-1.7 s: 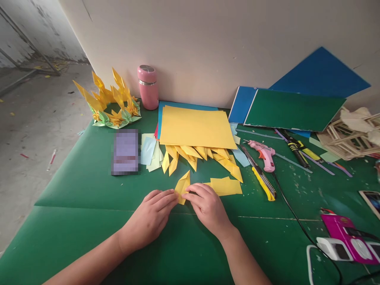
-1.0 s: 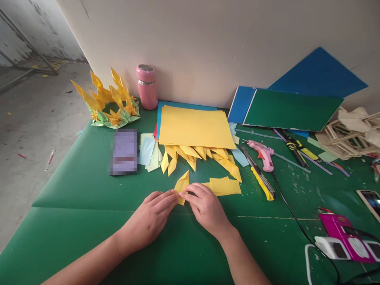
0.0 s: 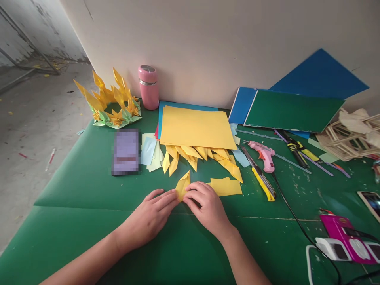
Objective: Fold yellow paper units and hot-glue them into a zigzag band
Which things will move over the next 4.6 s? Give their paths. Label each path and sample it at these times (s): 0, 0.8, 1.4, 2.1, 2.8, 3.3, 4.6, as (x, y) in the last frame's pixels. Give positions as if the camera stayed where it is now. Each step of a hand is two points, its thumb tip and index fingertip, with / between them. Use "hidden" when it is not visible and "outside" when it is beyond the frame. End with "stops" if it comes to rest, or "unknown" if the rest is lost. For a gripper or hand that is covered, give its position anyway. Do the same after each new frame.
left hand: (167, 209)/(181, 202) (165, 210)/(183, 202) (164, 206)/(180, 203) (168, 205)/(181, 201) (174, 201)/(181, 202) (180, 193)/(178, 196) (177, 195)/(178, 196)

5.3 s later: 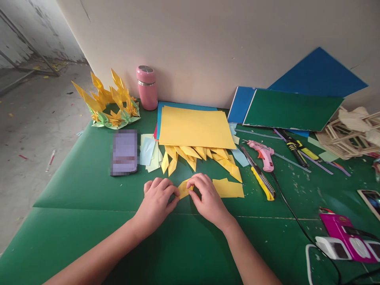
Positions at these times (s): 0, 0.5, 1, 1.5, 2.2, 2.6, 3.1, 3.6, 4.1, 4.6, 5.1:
folded yellow paper unit: (184, 189) (184, 198) (187, 206) (187, 206) (187, 205) (187, 206) (185, 206) (185, 206) (184, 206) (186, 207) (190, 206)
left hand: (176, 194)/(177, 197) (176, 195)/(176, 200) (169, 212)/(180, 203) (168, 215)/(181, 204) (168, 212)/(181, 203) (167, 213)/(181, 203) (170, 213)/(181, 204) (168, 216)/(180, 205) stops
right hand: (193, 189)/(186, 189) (186, 192)/(178, 194) (184, 194)/(183, 201) (184, 194)/(183, 201) (184, 194)/(182, 200) (186, 198)/(180, 201) (185, 196)/(180, 201) (185, 196)/(180, 200) (185, 198)/(179, 201) (186, 198)/(180, 202) (199, 197)/(185, 201)

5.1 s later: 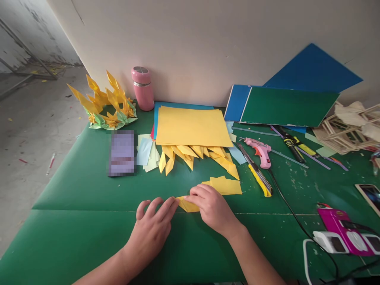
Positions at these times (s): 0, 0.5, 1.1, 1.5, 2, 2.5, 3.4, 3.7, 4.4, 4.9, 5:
folded yellow paper unit: (188, 204) (185, 205) (184, 206) (181, 207) (184, 206) (185, 204) (174, 205) stops
left hand: (165, 213)/(179, 202) (165, 212)/(178, 203) (164, 213)/(179, 203) (174, 205)/(171, 201) (176, 199)/(173, 198) (176, 195)/(175, 195) (176, 189)/(176, 187) (177, 190)/(175, 186) (177, 189)/(172, 186) (176, 191)/(174, 192) (176, 191)/(173, 195)
right hand: (196, 196)/(182, 200) (187, 198)/(181, 198) (182, 194)/(178, 197) (182, 196)/(179, 203) (183, 200)/(181, 204) (182, 192)/(180, 194) (175, 189)/(176, 193) (172, 194)/(176, 195) (173, 196)/(179, 198) stops

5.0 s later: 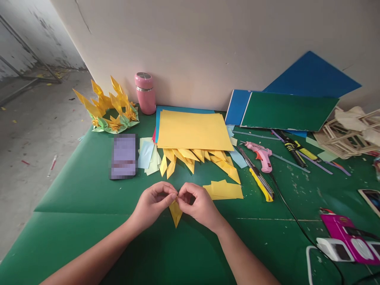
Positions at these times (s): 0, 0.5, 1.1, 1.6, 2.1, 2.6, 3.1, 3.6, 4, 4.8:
folded yellow paper unit: (176, 211) (176, 209) (174, 214) (175, 214) (176, 211) (178, 205) (181, 197) stops
left hand: (178, 194)/(175, 199) (179, 196)/(176, 196) (175, 198)/(171, 203) (177, 198)/(172, 200) (175, 195)/(170, 198) (173, 186)/(168, 192) (172, 193)/(175, 196) (171, 207)/(178, 200) (170, 208)/(178, 200) (169, 209)/(177, 199)
right hand: (176, 200)/(181, 204) (176, 199)/(181, 202) (173, 203)/(180, 206) (174, 202)/(181, 204) (174, 200)/(178, 203) (176, 194)/(175, 196) (181, 190)/(176, 190) (181, 191)/(178, 192) (181, 191)/(179, 197) (180, 192)/(173, 196)

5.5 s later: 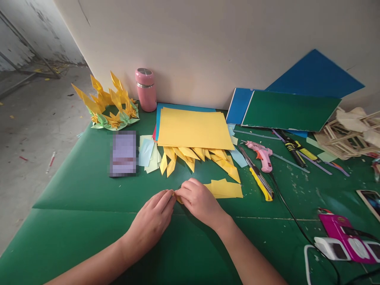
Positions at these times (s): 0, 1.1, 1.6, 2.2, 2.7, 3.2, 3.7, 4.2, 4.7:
left hand: (168, 209)/(178, 199) (170, 205)/(178, 195) (170, 206)/(178, 195) (170, 206)/(178, 194) (170, 206)/(177, 195) (171, 198)/(176, 199) (173, 199)/(174, 202) (174, 194)/(174, 199) (171, 193)/(170, 197)
right hand: (178, 192)/(176, 199) (186, 195)/(183, 202) (195, 191)/(189, 194) (189, 191)/(188, 199) (195, 195)/(189, 198) (191, 200)/(183, 201) (183, 196)/(180, 201) (181, 195)/(179, 200) (182, 194)/(182, 198)

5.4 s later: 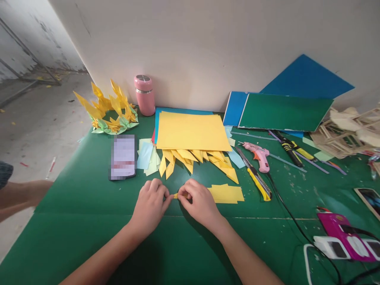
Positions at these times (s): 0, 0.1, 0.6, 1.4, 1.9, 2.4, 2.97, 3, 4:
folded yellow paper unit: (176, 196) (176, 195) (177, 196) (183, 194) (182, 194) (182, 195) (182, 195) (182, 195) (185, 197)
left hand: (170, 193)/(166, 198) (169, 193)/(166, 195) (164, 191)/(170, 194) (167, 205)/(174, 206) (166, 213)/(182, 200) (167, 214)/(180, 203) (167, 216)/(182, 201) (167, 216)/(182, 201) (174, 201)/(183, 196)
right hand: (181, 195)/(180, 200) (181, 195)/(180, 199) (185, 194)/(180, 195) (192, 194)/(183, 190) (191, 193)/(185, 187) (190, 196)/(189, 203) (188, 194)/(185, 203) (188, 194)/(185, 203) (186, 198)/(180, 195)

